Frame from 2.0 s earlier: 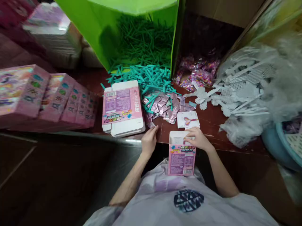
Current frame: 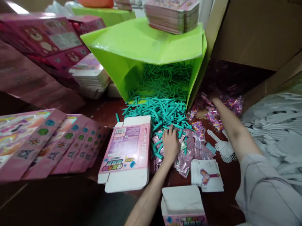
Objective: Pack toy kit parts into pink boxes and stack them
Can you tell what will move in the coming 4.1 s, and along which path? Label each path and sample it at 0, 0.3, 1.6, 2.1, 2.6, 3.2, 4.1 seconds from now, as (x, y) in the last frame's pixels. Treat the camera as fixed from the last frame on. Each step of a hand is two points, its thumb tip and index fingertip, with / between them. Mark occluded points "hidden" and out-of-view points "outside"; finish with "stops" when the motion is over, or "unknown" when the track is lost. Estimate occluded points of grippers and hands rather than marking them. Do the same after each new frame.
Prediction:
pink toy kit box: (184, 210) (184, 210) (197, 223) outside outside outside outside
white plastic pegboard wand: (203, 110) (200, 109) (223, 132) outside outside outside hidden
bag of colorful beads: hidden hidden (218, 122) (199, 204) (171, 201) (213, 200) hidden
heap of bead bags: (219, 115) (217, 117) (218, 132) stops
left hand: (177, 135)/(179, 130) (180, 134)/(181, 132) outside/(193, 214) outside/(209, 222) (172, 199)/(170, 186) (210, 207)/(208, 186) outside

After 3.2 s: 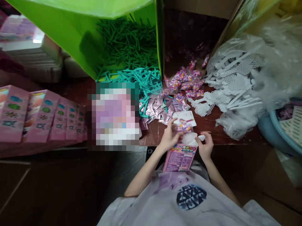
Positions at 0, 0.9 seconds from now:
pink toy kit box: (180, 157) (175, 164)
left hand: (181, 132)/(179, 122) (165, 153)/(168, 152)
right hand: (197, 137)/(201, 134) (183, 151)/(180, 149)

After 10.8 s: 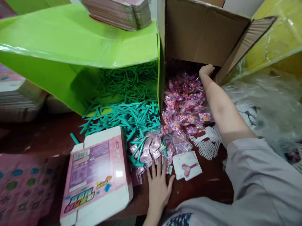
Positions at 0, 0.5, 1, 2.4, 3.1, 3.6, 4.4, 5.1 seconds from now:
pink toy kit box: (96, 176) (96, 176) (96, 176) (102, 162) (120, 180) (149, 185) outside outside
heap of bead bags: (185, 104) (184, 105) (183, 106) (190, 115) stops
left hand: (170, 173)/(166, 159) (168, 180)/(163, 163) (172, 174)/(165, 159) (135, 189)/(120, 178) outside unknown

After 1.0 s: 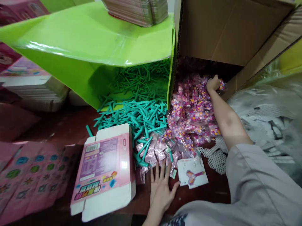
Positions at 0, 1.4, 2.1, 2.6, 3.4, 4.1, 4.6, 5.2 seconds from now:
pink toy kit box: (104, 169) (111, 157) (125, 178) (152, 189) outside outside (178, 219) outside
heap of bead bags: (193, 108) (202, 120) stops
white instruction card: (193, 173) (193, 173) (193, 173) (193, 173) (193, 173) (193, 173) (199, 175) (205, 187)
left hand: (177, 180)/(171, 163) (138, 190)/(126, 177) outside unknown
right hand: (213, 78)/(213, 77) (214, 179)/(215, 168) outside/(140, 201) outside/(178, 215) (190, 205)/(188, 196) (180, 209)/(182, 220) (203, 175)/(207, 167) (218, 182)/(216, 179)

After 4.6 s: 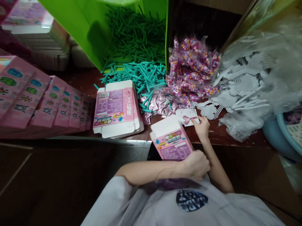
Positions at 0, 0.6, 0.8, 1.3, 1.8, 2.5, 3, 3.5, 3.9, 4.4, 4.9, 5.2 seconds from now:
pink toy kit box: (172, 144) (182, 154) (182, 154) (182, 154) (182, 154) (182, 154) (182, 154) (182, 154) (182, 154) (183, 157) stops
white instruction card: (190, 118) (193, 120) (190, 132) hidden hidden hidden hidden hidden hidden hidden hidden hidden
pink foil sachet: hidden (165, 114) (168, 119) (181, 135) hidden hidden hidden hidden hidden hidden hidden hidden
bag of colorful beads: hidden hidden hidden hidden hidden (163, 87) (156, 67) (179, 127) (177, 121) hidden hidden hidden
teal plastic stick: hidden hidden hidden hidden hidden hidden hidden (183, 137) (179, 130) hidden hidden hidden
white plastic pegboard wand: hidden hidden hidden hidden hidden (239, 80) (235, 68) (206, 107) (196, 124) (187, 134) hidden hidden
left hand: (202, 177)/(200, 172) (170, 117)/(169, 114) (169, 118)/(170, 115) (171, 105)/(174, 97) (159, 90)/(160, 83) (156, 89)/(158, 83) (146, 72)/(147, 59) (169, 130)/(171, 127) (168, 123)/(172, 121) (176, 133)/(177, 127) (173, 136)/(174, 130) (174, 139)/(178, 133)
right hand: (193, 118)/(196, 115) (202, 118)/(202, 118) (193, 130)/(193, 129) (212, 99)/(217, 89) (220, 93)/(220, 90) (229, 73)/(226, 73) (255, 62)/(248, 57) (234, 99)/(231, 101) (213, 121)/(214, 120) (191, 138)/(190, 136) (196, 140)/(194, 131) (192, 147)/(190, 136)

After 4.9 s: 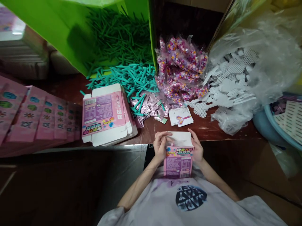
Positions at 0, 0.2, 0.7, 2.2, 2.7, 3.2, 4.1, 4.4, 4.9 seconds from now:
pink toy kit box: (178, 158) (177, 159) (177, 161) outside stops
pink toy kit box: (104, 114) (104, 114) (104, 114) (105, 113) (142, 114) (172, 147) (175, 156) (184, 157) (175, 147)
left hand: (167, 137)/(167, 131) (168, 140)/(172, 133) (172, 145)/(173, 141) unknown
right hand: (191, 139)/(188, 129) (187, 146)/(184, 135) (184, 142)/(182, 137) (124, 113)/(128, 103) (152, 126)/(155, 117) (180, 134)/(180, 124) (181, 130)/(181, 137) (190, 119)/(191, 118) (189, 117)/(190, 117)

